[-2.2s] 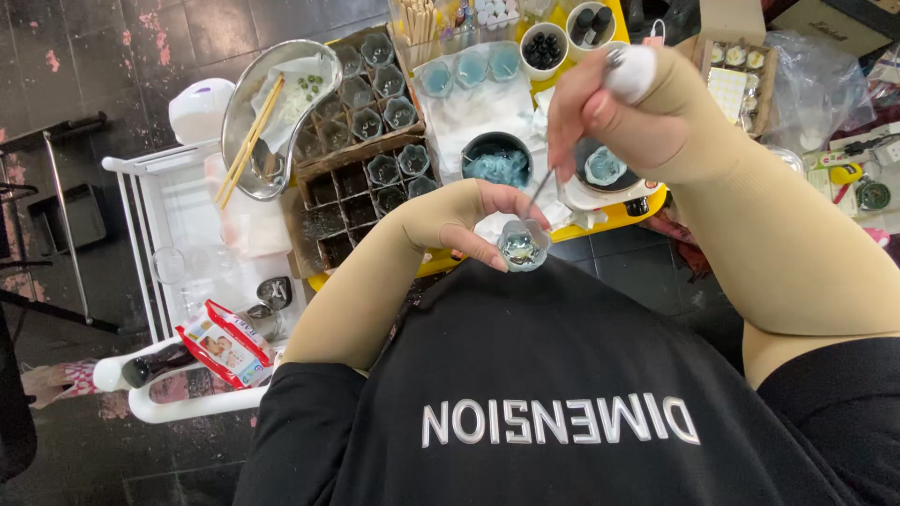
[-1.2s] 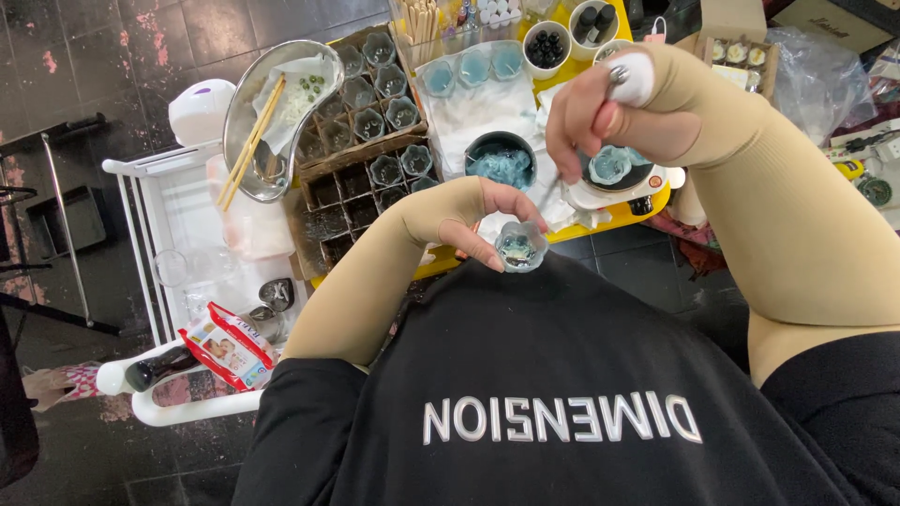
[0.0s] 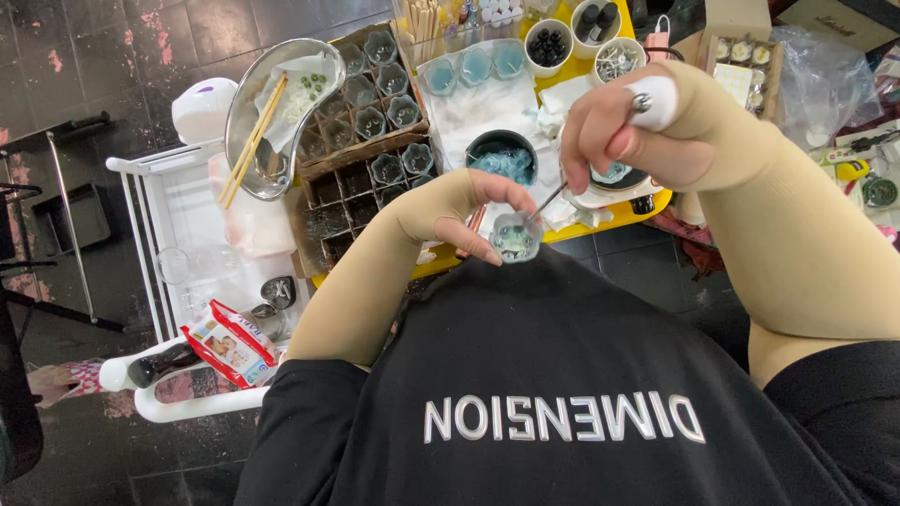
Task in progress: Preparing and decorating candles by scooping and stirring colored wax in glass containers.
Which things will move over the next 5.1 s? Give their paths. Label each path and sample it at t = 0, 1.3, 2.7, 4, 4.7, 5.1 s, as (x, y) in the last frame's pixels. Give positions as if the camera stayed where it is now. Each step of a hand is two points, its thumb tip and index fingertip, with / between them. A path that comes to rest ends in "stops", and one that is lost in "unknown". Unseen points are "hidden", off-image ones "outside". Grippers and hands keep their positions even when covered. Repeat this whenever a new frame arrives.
long thin metal scraping tool: (565, 184) (558, 271) (586, 185) (596, 174) (592, 186) (594, 182)
scalloped glass cup with wax remnants: (515, 238) (513, 177) (526, 193) (522, 195) stops
left hand: (495, 264)/(529, 222) (521, 200)/(504, 163) (528, 224)/(522, 176) (530, 226)/(516, 179) (524, 220)/(510, 181) (523, 226)/(517, 185)
right hand: (610, 152)/(614, 174) (585, 366)/(580, 327) (612, 175)/(610, 192) (627, 169)/(625, 185) (631, 181)/(623, 197) (636, 185)/(620, 196)

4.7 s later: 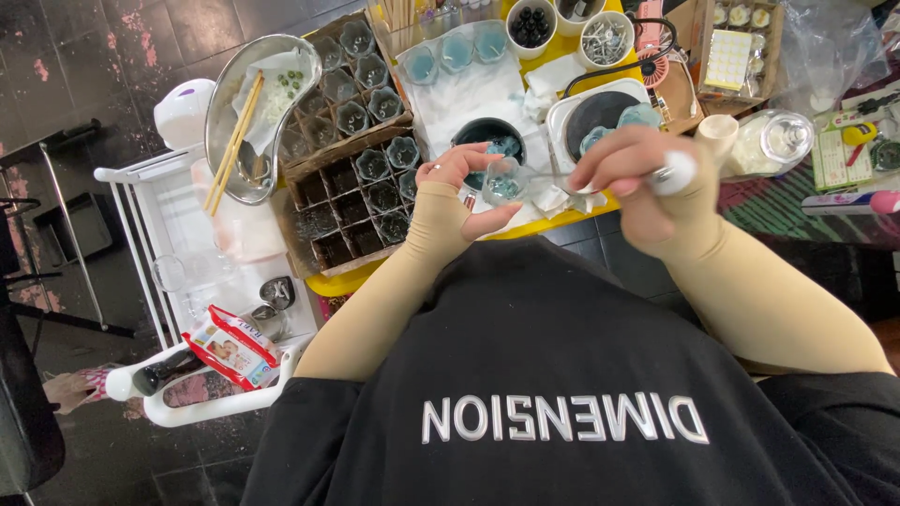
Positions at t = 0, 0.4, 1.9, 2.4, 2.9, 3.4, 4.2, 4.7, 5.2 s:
long thin metal scraping tool: (574, 176) (574, 172) (560, 202) (552, 151) (536, 146) (539, 145) (526, 163) (527, 157) (541, 150)
scalloped glass cup with wax remnants: (505, 181) (505, 185) (505, 201) (483, 169) hidden hidden hidden hidden (404, 149)
left hand: (512, 211)/(496, 171) (511, 218)/(503, 175) (502, 231)/(506, 183) (477, 200)/(480, 151) (450, 179)/(459, 138) (465, 134)/(474, 130) (472, 130)/(472, 132) (462, 135)/(472, 137) (414, 184)/(404, 131)
right hand: (613, 169)/(607, 186) (618, 175)/(604, 186) (593, 210)/(595, 217) (600, 144)/(583, 160) (585, 141)/(562, 150) (580, 140)/(562, 149) (553, 164)/(549, 174) (552, 158)/(549, 167) (564, 146)/(560, 157)

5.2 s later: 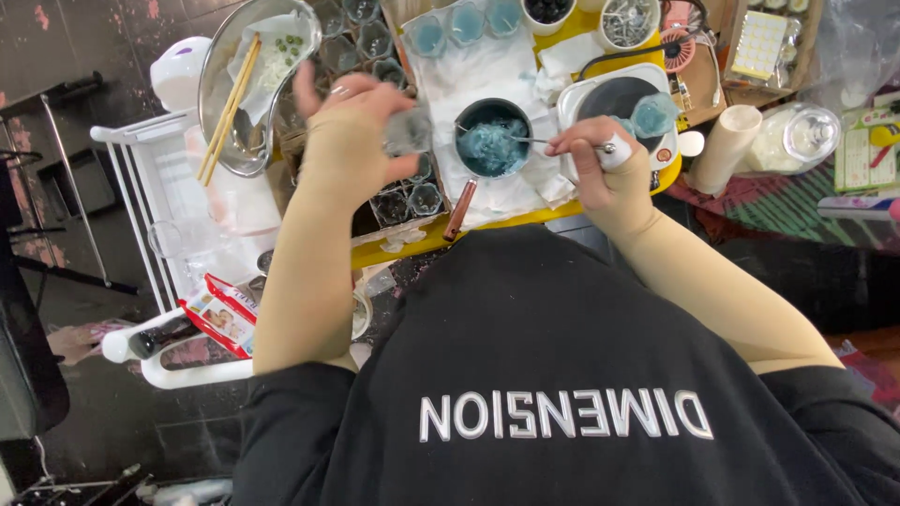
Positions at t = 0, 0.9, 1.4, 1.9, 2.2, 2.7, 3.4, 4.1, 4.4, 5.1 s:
long thin metal scraping tool: (548, 141) (543, 144) (536, 139) (648, 106) (770, 117) (758, 134) (753, 143) (764, 140) (769, 140) (761, 140)
scalloped glass cup with wax remnants: (408, 132) (333, 157) (342, 154) stops
scalloped glass cup of blue wax: (503, 15) (503, 15) (503, 15) (503, 15) (503, 15) (503, 15) (501, 25) (564, 87) (602, 83) (611, 87)
left hand: (416, 169)/(408, 113) (353, 171)/(315, 149) (382, 175)/(351, 151) (495, 183)/(483, 154) (577, 187)/(563, 131) (612, 173)/(597, 120) (508, 60)/(486, 16) (554, 116)/(574, 40) (581, 111)/(623, 51) (599, 113)/(630, 46)
right hand: (573, 137)/(568, 149) (587, 146)/(576, 155) (569, 139)/(560, 150) (723, 105)/(699, 113) (891, 111)/(826, 124) (849, 119)/(800, 136) (848, 132)/(804, 137) (876, 128)/(831, 134) (875, 130)/(833, 136) (869, 129)/(826, 134)

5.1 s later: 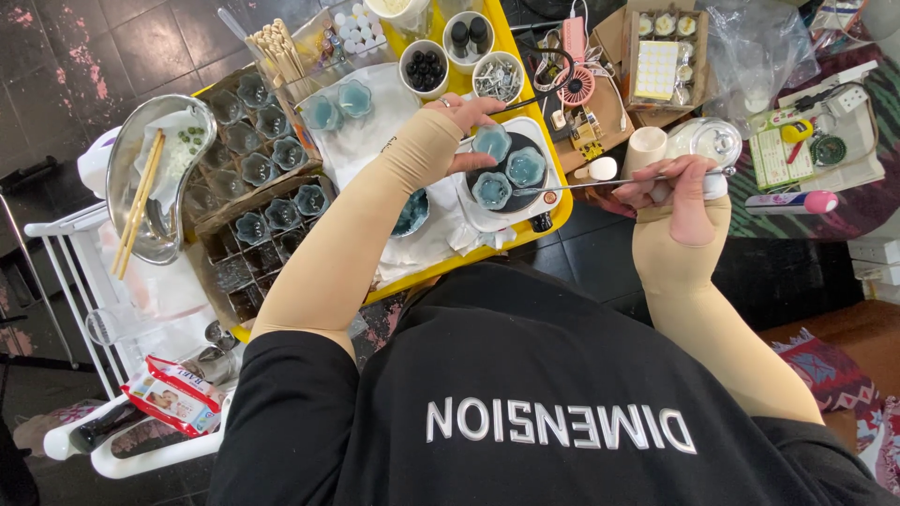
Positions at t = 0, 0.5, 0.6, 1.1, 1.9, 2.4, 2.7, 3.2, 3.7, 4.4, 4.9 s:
long thin metal scraping tool: (622, 181) (615, 183) (610, 181) (597, 184) (584, 193) (584, 197) (584, 197) (624, 185) (546, 185) (537, 182) (539, 191)
left hand: (488, 166)/(499, 107) (450, 239)/(447, 107) (439, 263)/(428, 125) (381, 230)/(324, 146) (372, 244)/(338, 145) (379, 242)/(337, 141) (375, 237)/(342, 137) (430, 223)/(389, 166) (524, 220)/(485, 175) (518, 213)/(478, 182) (505, 221)/(473, 192)
right hand: (703, 166)/(672, 173) (695, 164)/(667, 173) (691, 159)/(660, 175) (672, 157)/(645, 176) (665, 172)/(634, 187) (665, 173)/(633, 188) (661, 175)/(633, 190) (700, 179)/(672, 183) (571, 182)/(570, 188) (552, 178)/(548, 182) (553, 185)/(557, 192)

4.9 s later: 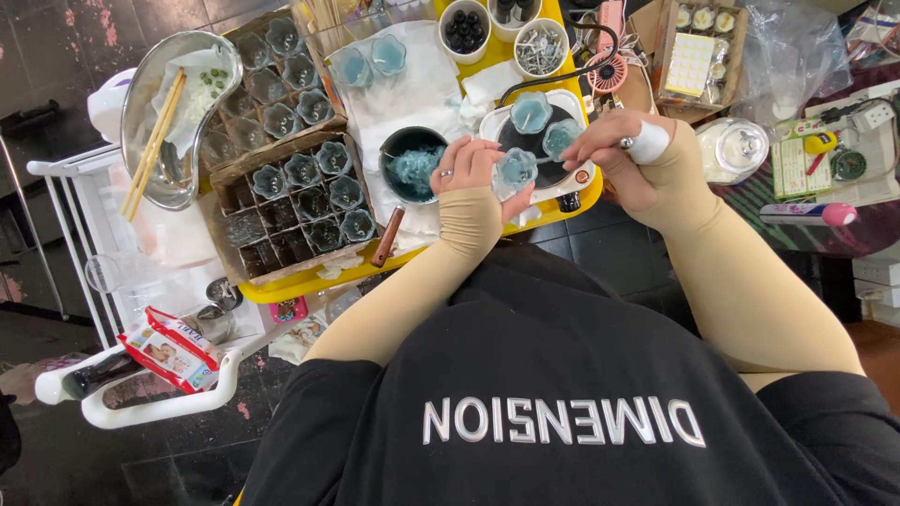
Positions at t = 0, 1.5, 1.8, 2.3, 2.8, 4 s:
long thin metal scraping tool: (577, 153) (459, 196) (471, 195) (488, 203) (480, 210) (467, 199)
scalloped glass cup of blue wax: (515, 169) (395, 209) (392, 213) (395, 206) (402, 194) (399, 198)
left hand: (528, 193)/(499, 159) (432, 230)/(410, 188) (428, 234)/(405, 195) (424, 221)/(401, 189) (429, 210)/(402, 185) (427, 218)/(406, 188)
right hand: (592, 148)/(594, 156) (498, 185)/(501, 196) (511, 192)/(510, 196) (531, 198)/(528, 207) (507, 221)/(508, 229) (506, 193)/(506, 205)

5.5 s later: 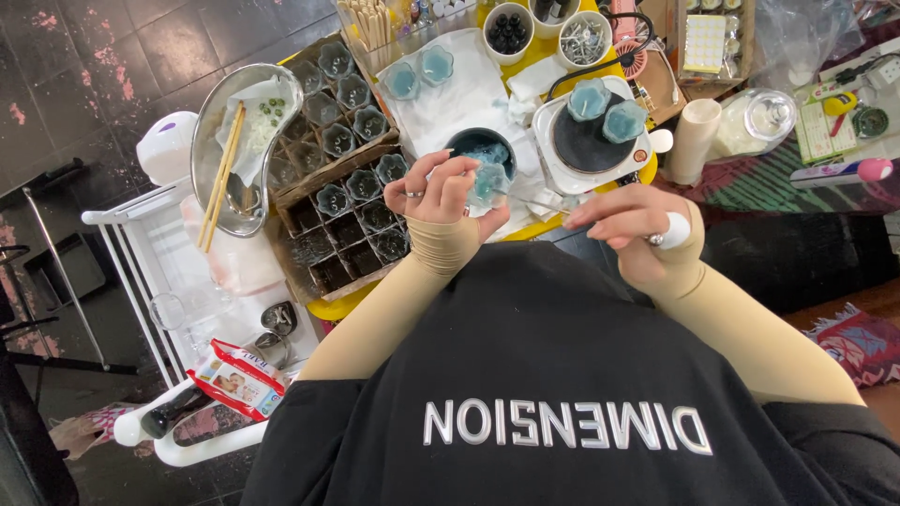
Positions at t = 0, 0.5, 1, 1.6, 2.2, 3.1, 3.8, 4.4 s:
long thin metal scraping tool: (567, 212) (568, 214) (556, 225) (564, 189) (558, 171) (544, 192) (545, 196) (543, 215)
scalloped glass cup of blue wax: (487, 184) (482, 183) (486, 184) (490, 192) (494, 227) stops
left hand: (498, 200)/(471, 183) (498, 196)/(464, 179) (502, 198)/(469, 182) (503, 213)/(473, 184) (489, 254)/(495, 210) (489, 259)/(496, 220) (486, 257)/(492, 216) (489, 256)/(491, 212)
right hand: (609, 226)/(603, 230) (616, 228)/(606, 227) (589, 238)/(576, 243) (611, 198)/(606, 212) (629, 137)/(618, 155) (586, 169)/(588, 181) (590, 180)/(595, 196) (580, 204)/(590, 216)

